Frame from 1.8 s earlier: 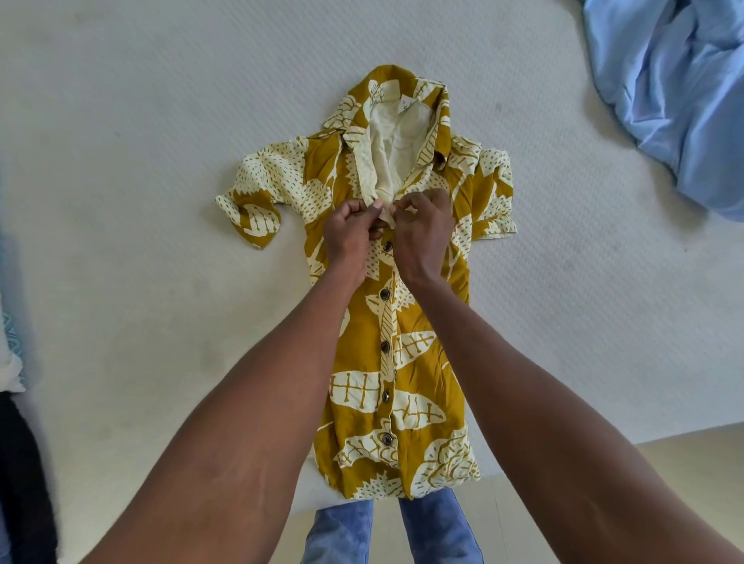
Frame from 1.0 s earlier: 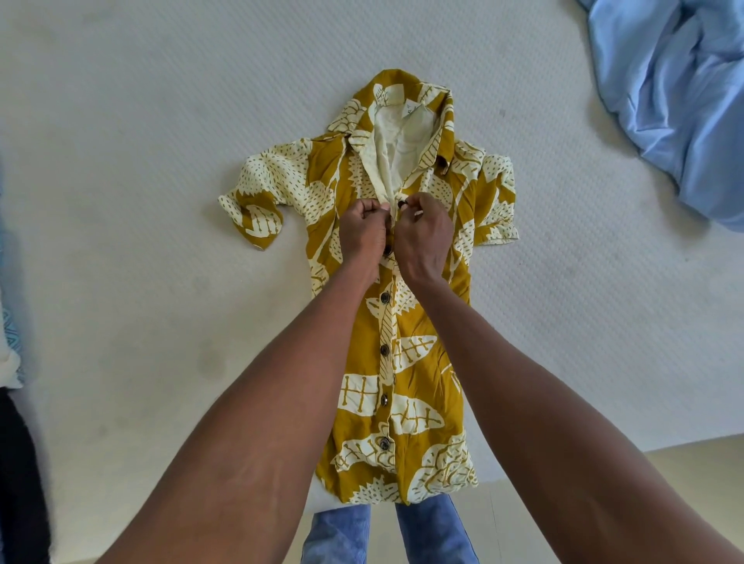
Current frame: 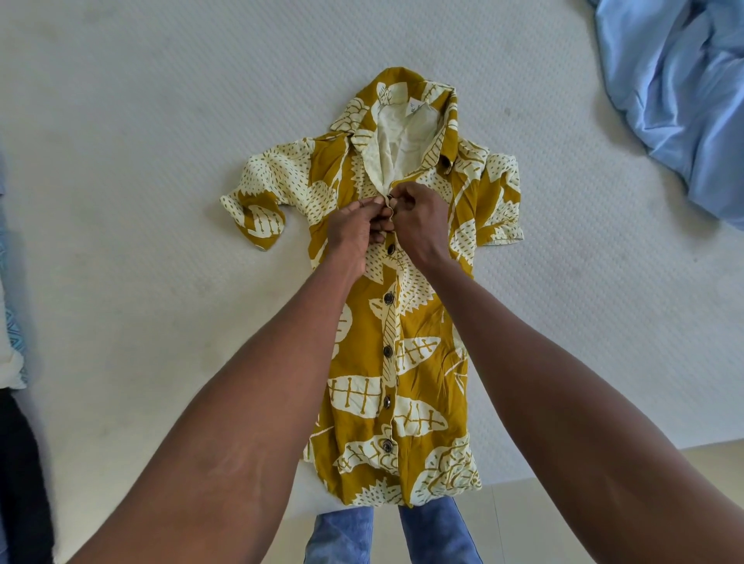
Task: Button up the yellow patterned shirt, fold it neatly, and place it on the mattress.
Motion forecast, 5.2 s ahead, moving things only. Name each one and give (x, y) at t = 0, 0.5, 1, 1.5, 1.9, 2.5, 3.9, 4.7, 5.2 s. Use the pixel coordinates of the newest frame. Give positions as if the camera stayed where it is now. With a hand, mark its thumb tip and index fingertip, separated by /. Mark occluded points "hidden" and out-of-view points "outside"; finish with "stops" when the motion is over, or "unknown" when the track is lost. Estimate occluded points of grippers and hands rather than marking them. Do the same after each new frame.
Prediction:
yellow patterned shirt: (391, 301) (390, 300) (391, 299) (390, 299) (389, 298) (390, 296) (400, 298) (408, 314) outside
left hand: (382, 203)/(384, 205) (394, 203)/(390, 204) (397, 205)/(397, 209) (384, 202)/(387, 205) (388, 147)/(387, 165) (377, 159)/(379, 133) (468, 219)/(499, 201) (439, 224)/(454, 213) unknown
right hand: (406, 205)/(390, 206) (405, 204)/(397, 202) (396, 195)/(396, 204) (400, 201)/(402, 194) (417, 157)/(422, 166) (403, 156)/(390, 132) (463, 312)/(471, 310) (455, 399)/(463, 387) outside

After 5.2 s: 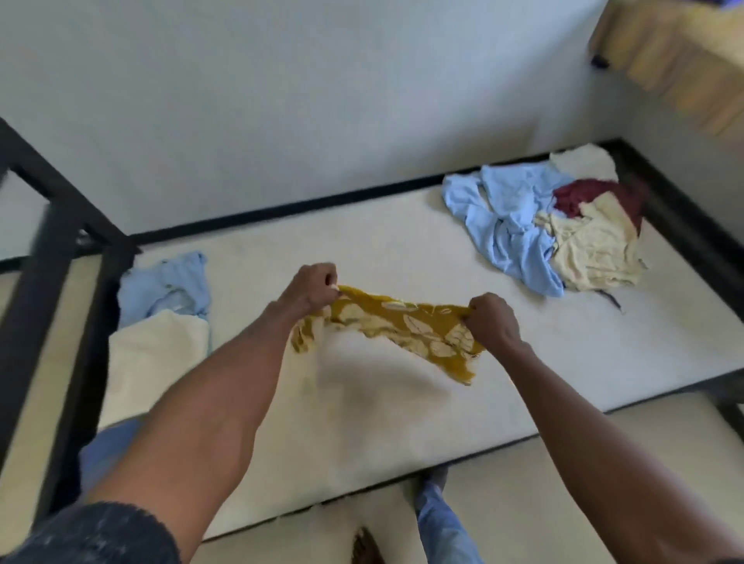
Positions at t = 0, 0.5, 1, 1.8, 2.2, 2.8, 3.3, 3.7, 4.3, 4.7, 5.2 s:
yellow patterned shirt: (393, 324) (342, 312) (407, 314) (404, 313) (404, 327) (434, 338) (402, 284) (359, 239) (341, 217) (369, 346) (373, 361)
left hand: (333, 292)/(331, 287) (236, 262)/(221, 253) (265, 209)/(280, 202) (270, 210)/(290, 203) (284, 287)/(279, 270) (336, 281)/(306, 288) (311, 268)/(297, 258) (294, 237)/(279, 232) (244, 270)/(254, 253) (327, 421)/(328, 414) (343, 464)/(337, 452)
right hand: (474, 321)/(472, 324) (489, 240)/(505, 241) (515, 291)/(509, 291) (509, 285)/(516, 280) (517, 243)/(526, 249) (553, 234)/(562, 241) (504, 212)/(506, 220) (472, 182)/(465, 180) (464, 206)/(454, 204) (477, 344)/(466, 340) (487, 380)/(483, 367)

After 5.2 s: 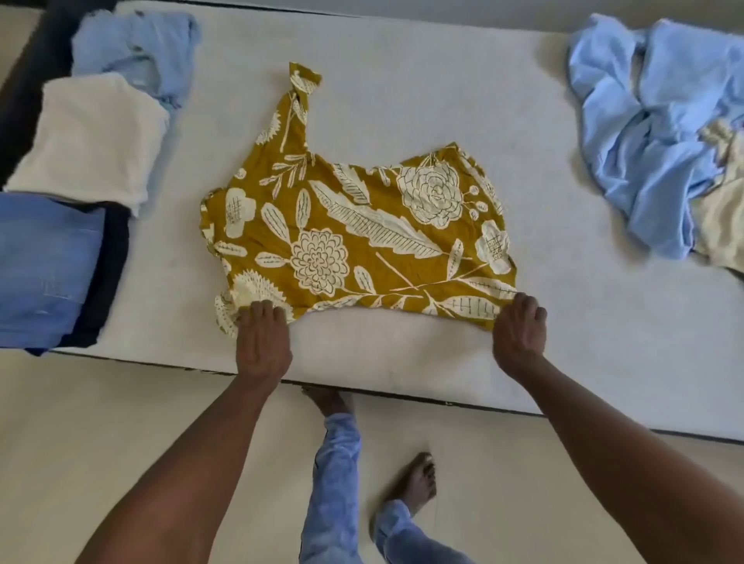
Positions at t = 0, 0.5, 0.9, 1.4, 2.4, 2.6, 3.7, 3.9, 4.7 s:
yellow patterned shirt: (358, 241) (359, 243) (358, 242) (358, 244) (360, 234) (360, 233) (366, 229) (369, 232) (366, 226)
left hand: (272, 348)/(271, 332) (251, 334)/(240, 327) (256, 353)/(242, 346) (261, 409)/(254, 401) (280, 282)/(274, 284) (296, 242)/(293, 233) (366, 158)/(367, 152) (362, 164)/(365, 156) (281, 158)/(277, 155)
right hand: (505, 328)/(507, 309) (432, 324)/(430, 300) (354, 321)/(343, 290) (344, 327)/(343, 302) (372, 280)/(378, 274) (394, 258)/(393, 243) (483, 127)/(489, 135) (477, 130)/(483, 133) (394, 151)/(395, 153)

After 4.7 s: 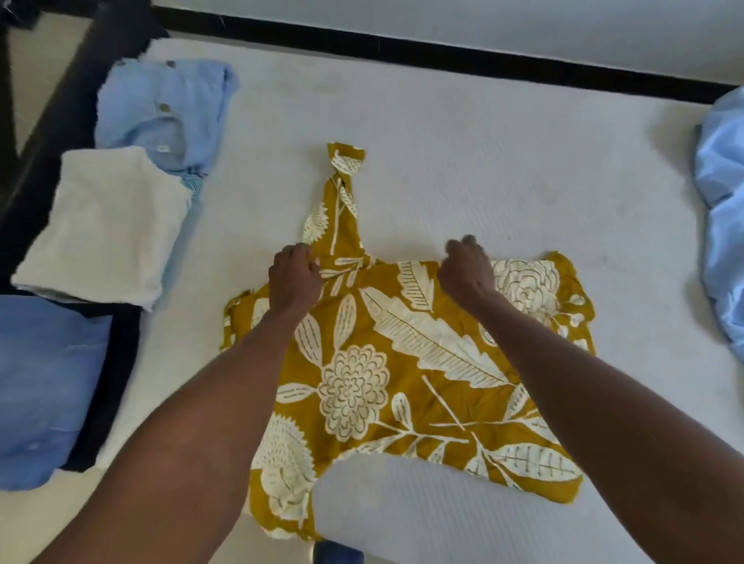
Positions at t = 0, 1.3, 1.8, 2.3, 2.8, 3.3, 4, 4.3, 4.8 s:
yellow patterned shirt: (407, 355) (396, 357) (383, 352) (382, 362) (376, 369) (371, 360) (390, 369) (405, 377) (409, 385)
left hand: (313, 262)/(309, 254) (283, 230)/(290, 231) (230, 359)/(232, 354) (214, 354)/(224, 371) (233, 373)/(228, 381) (216, 364)/(218, 381) (227, 390)/(207, 383) (372, 480)/(368, 448) (340, 474)/(351, 444)
right hand: (451, 264)/(451, 262) (340, 231)/(337, 207) (264, 304)/(241, 278) (246, 301)/(232, 298) (246, 290)/(240, 293) (241, 288)/(239, 290) (348, 379)/(363, 345) (548, 504)/(580, 480) (550, 513)/(548, 485)

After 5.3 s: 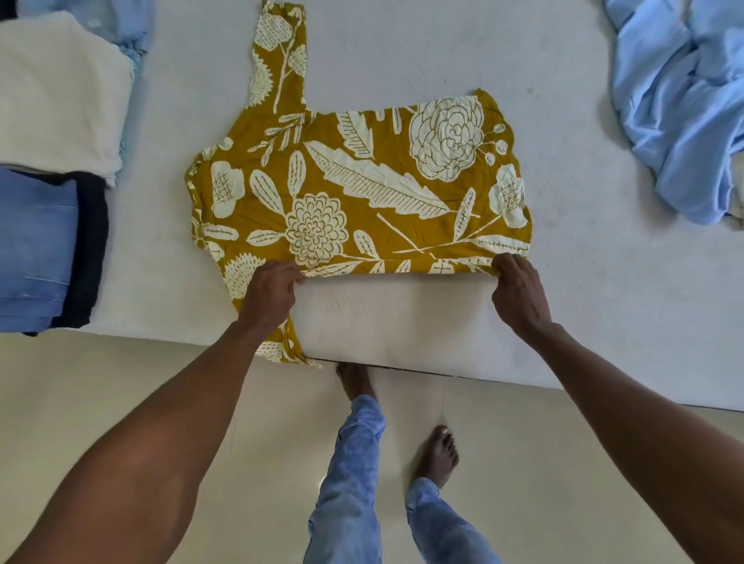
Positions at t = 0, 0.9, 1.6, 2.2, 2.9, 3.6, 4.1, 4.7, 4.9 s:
yellow patterned shirt: (358, 195) (348, 176) (347, 179) (332, 162) (336, 167) (341, 176) stops
left hand: (281, 283)/(297, 280) (292, 198)/(300, 186) (236, 232)/(236, 207) (228, 183)/(235, 191) (211, 213)/(214, 204) (212, 225)/(205, 226) (283, 232)/(283, 203) (338, 245)/(343, 206) (366, 243)/(368, 206)
right hand: (508, 277)/(496, 268) (508, 177)/(512, 176) (284, 278)/(305, 275) (301, 157)/(304, 169) (337, 194)/(350, 189) (374, 241)/(373, 231) (395, 236)/(402, 222) (475, 217)/(486, 191) (496, 201)/(498, 196)

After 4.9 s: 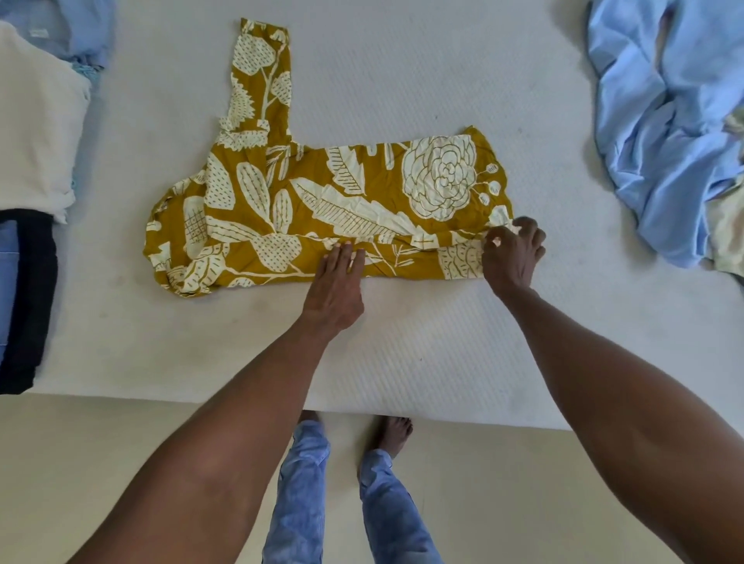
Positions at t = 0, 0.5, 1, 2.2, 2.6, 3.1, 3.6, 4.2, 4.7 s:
yellow patterned shirt: (332, 215) (332, 215) (332, 215) (331, 213) (320, 209) (310, 204) (322, 210) (321, 211) (328, 212)
left hand: (357, 285)/(358, 245) (365, 290)/(359, 247) (371, 290)/(361, 248) (208, 176)/(202, 181) (214, 173)/(211, 168) (188, 201)/(211, 230) (223, 259)/(233, 241) (219, 273)/(241, 263) (219, 274)/(244, 264)
right hand: (490, 241)/(491, 235) (473, 242)/(472, 223) (486, 215)/(486, 214) (243, 153)/(258, 164) (234, 137)/(247, 135) (233, 192)/(242, 220) (263, 309)/(246, 302) (246, 314)/(247, 304) (245, 327)/(251, 272)

